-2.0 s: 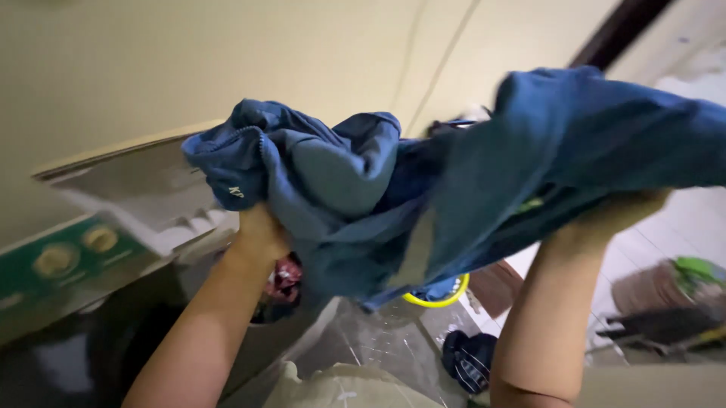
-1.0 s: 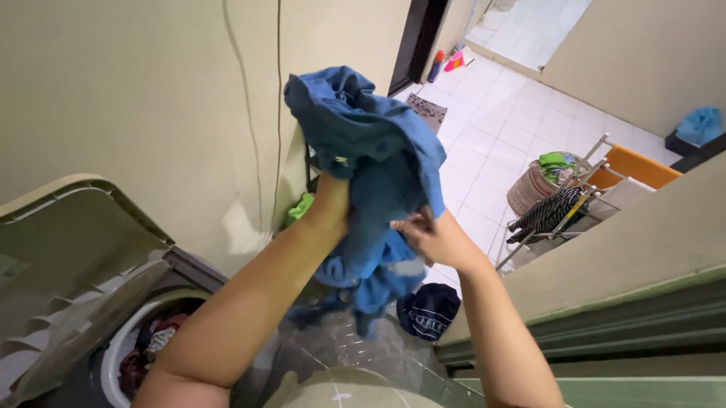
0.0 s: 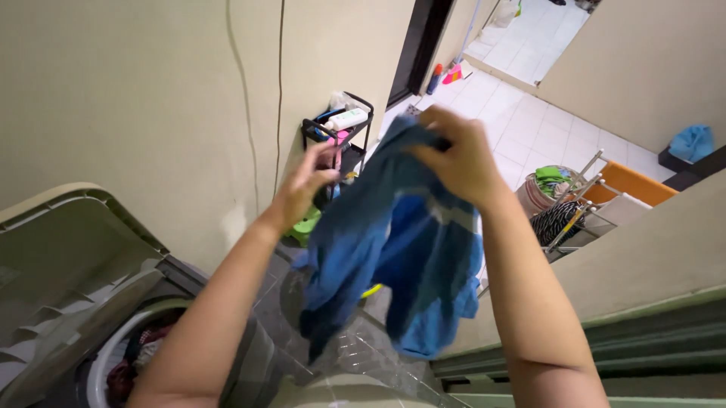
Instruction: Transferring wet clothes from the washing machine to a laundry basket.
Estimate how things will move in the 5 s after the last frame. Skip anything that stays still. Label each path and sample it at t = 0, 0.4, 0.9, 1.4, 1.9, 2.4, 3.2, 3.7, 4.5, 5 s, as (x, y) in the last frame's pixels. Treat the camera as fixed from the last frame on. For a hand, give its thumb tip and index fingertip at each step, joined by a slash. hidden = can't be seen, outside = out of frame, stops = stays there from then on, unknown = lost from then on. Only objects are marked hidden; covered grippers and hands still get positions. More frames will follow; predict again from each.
blue garment with grey stripe: (397, 232) (378, 249) (353, 208) (361, 222) (368, 221) (359, 259) (356, 256) (344, 249) stops
grey-green patterned garment: (147, 351) (147, 351) (147, 351) (147, 351) (147, 351) (147, 351) (147, 351) (147, 351) (130, 381) (141, 395)
maroon garment: (123, 380) (123, 380) (123, 380) (123, 380) (123, 380) (123, 380) (123, 380) (123, 380) (123, 380) outside
left hand: (342, 181)/(332, 145) (399, 178)/(401, 163) (355, 126)/(339, 114) (344, 137)/(360, 135) (366, 145)/(382, 140) (360, 225)/(354, 227) (338, 222)/(329, 221) (276, 217)/(280, 211) outside (147, 405)/(118, 399)
right hand: (401, 146)/(411, 126) (398, 183)/(404, 154) (407, 177)/(406, 163) (364, 177)/(367, 132) (380, 175)/(381, 161) (369, 244)/(368, 233) (365, 233)/(372, 219) (292, 231)/(292, 214) (131, 398)/(128, 356) (153, 368)/(146, 361)

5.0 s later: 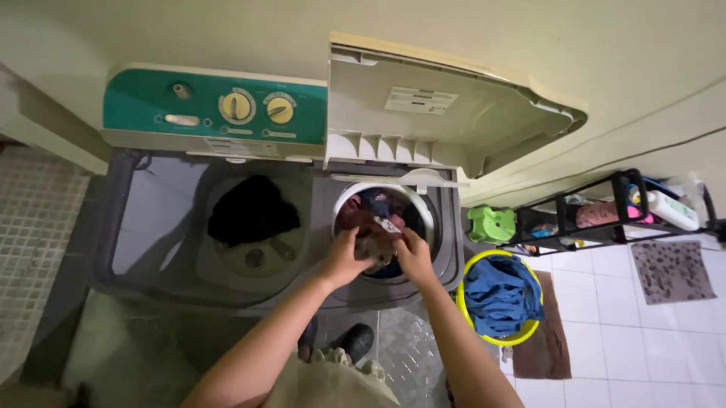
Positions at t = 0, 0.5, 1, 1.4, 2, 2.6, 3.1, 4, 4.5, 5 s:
grey-green patterned garment: (372, 245) (385, 251) (378, 249) (380, 238) (438, 242) (430, 214) (341, 264) (330, 245) (333, 242) (351, 238)
maroon garment: (374, 221) (398, 226) (401, 238) stops
left hand: (375, 260)/(363, 230) (381, 261)/(378, 262) (385, 255)/(385, 258) (391, 242)/(389, 247) (469, 260)/(478, 260) (442, 296)/(436, 212) (375, 244)/(386, 228) (367, 233)/(369, 235) (361, 235)/(370, 242) (353, 234)/(378, 229)
right hand: (398, 242)/(395, 230) (437, 231)/(435, 229) (375, 278)/(382, 235) (382, 256)/(373, 238) (432, 261)/(446, 221) (463, 223)/(470, 200) (399, 288)/(392, 230) (372, 282)/(375, 256) (357, 269)/(358, 252) (365, 272)/(364, 257)

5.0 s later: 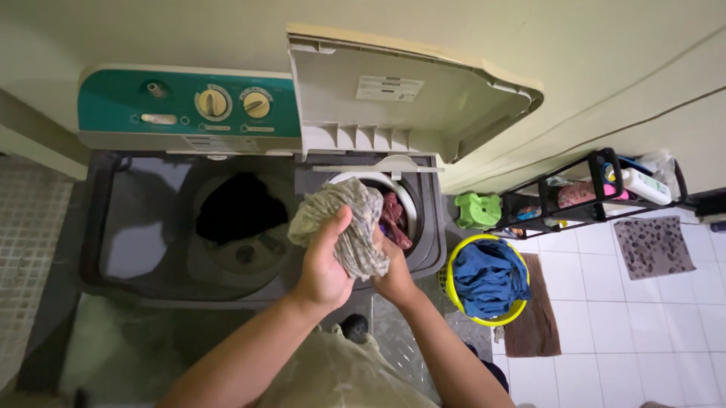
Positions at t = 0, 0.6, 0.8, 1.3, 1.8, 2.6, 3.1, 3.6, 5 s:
grey-green patterned garment: (343, 224) (337, 216) (336, 218) (320, 212) (336, 229) (329, 227) (336, 250) (371, 266) outside
purple garment: hidden hidden hidden hidden hidden (383, 235) (388, 248) hidden (415, 308)
left hand: (345, 214)/(369, 209) (334, 190)/(351, 213) (329, 188)/(347, 210) (335, 228)/(325, 181) (380, 275)/(362, 231) (307, 260)/(319, 238) (312, 260)/(330, 242) (338, 273)/(370, 246) outside
right hand: (357, 257)/(356, 242) (358, 247)/(361, 232) (357, 242)/(359, 229) (377, 230)/(376, 226) (381, 226)/(379, 223) (363, 259)/(367, 257) (379, 299)/(398, 306) (440, 259)/(443, 260) outside

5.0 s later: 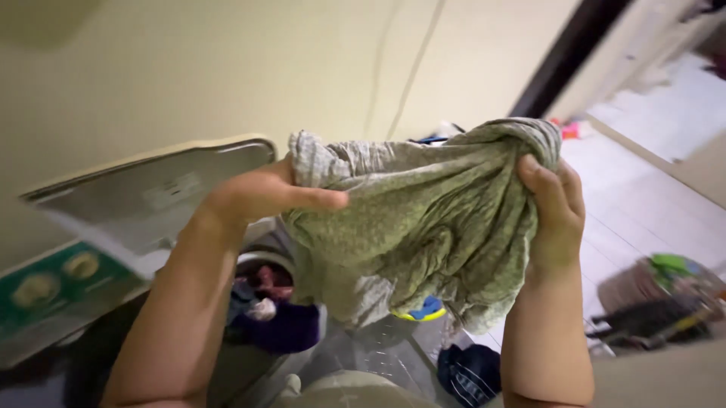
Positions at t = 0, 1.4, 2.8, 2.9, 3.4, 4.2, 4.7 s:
grey-green patterned garment: (420, 221) (462, 225) (429, 224) (425, 230) (422, 233) (417, 226) (410, 233)
left hand: (337, 198)/(333, 175) (491, 185)/(500, 175) (479, 162)/(466, 150) (474, 214)/(459, 158) (414, 191)/(412, 194) (415, 183)/(428, 173) (390, 199)/(394, 202)
right hand: (522, 154)/(528, 158) (487, 217)/(507, 209) (452, 213)/(478, 194) (462, 210)/(473, 198) (485, 189)/(476, 176) (445, 216)/(468, 179) (472, 200)/(472, 174)

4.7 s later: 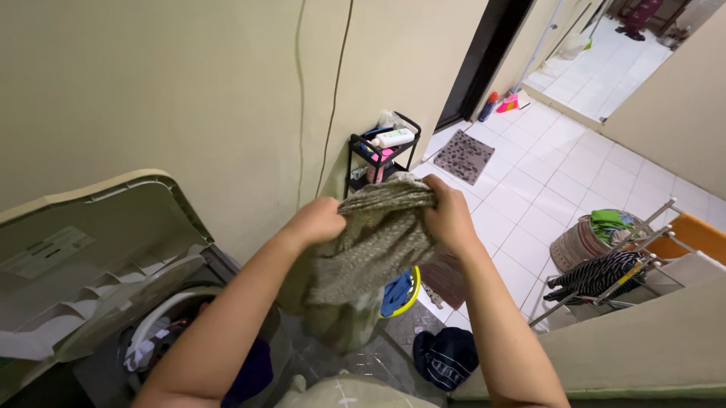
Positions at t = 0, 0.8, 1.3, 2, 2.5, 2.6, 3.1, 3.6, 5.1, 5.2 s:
grey-green patterned garment: (363, 255) (360, 241) (349, 233) (377, 254) (377, 260) (378, 249) (374, 250) (342, 247) (381, 247) (379, 256)
left hand: (337, 221)/(342, 222) (371, 176)/(374, 155) (299, 159)/(295, 148) (330, 200)/(325, 199) (367, 267)/(360, 242) (371, 266)/(363, 251) (362, 186)/(370, 182) (379, 174)/(367, 127) (328, 248)/(337, 223) (327, 240)/(335, 227)
right hand: (422, 213)/(419, 184) (376, 239)/(384, 224) (417, 179)/(415, 176) (423, 181)/(414, 180) (413, 179)/(405, 171) (418, 179)/(412, 171) (421, 183)/(423, 178) (371, 228)/(380, 220) (476, 153)/(470, 164) (482, 155)/(476, 166)

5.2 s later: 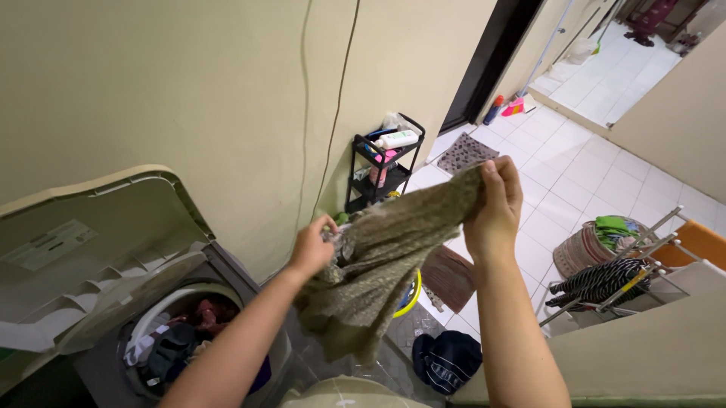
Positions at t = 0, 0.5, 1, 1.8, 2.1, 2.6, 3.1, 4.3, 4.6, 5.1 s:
grey-green patterned garment: (380, 258) (353, 261) (352, 257) (380, 252) (366, 254) (339, 244) (355, 248) (343, 258) (374, 247) (398, 238)
left hand: (329, 241)/(337, 229) (359, 216)/(363, 182) (313, 192)/(330, 186) (357, 221)/(349, 224) (345, 213)/(359, 205) (370, 165)/(384, 144) (347, 259)/(337, 237) (396, 232)/(377, 180) (380, 284)/(354, 277) (345, 214)/(344, 201)
right hand: (486, 159)/(480, 170) (391, 220)/(396, 211) (422, 205)/(419, 211) (508, 122)/(502, 127) (486, 121)/(481, 128) (402, 190)/(400, 169) (457, 150)/(455, 138) (395, 179)/(395, 163) (435, 156)/(438, 136) (492, 146)/(495, 128)

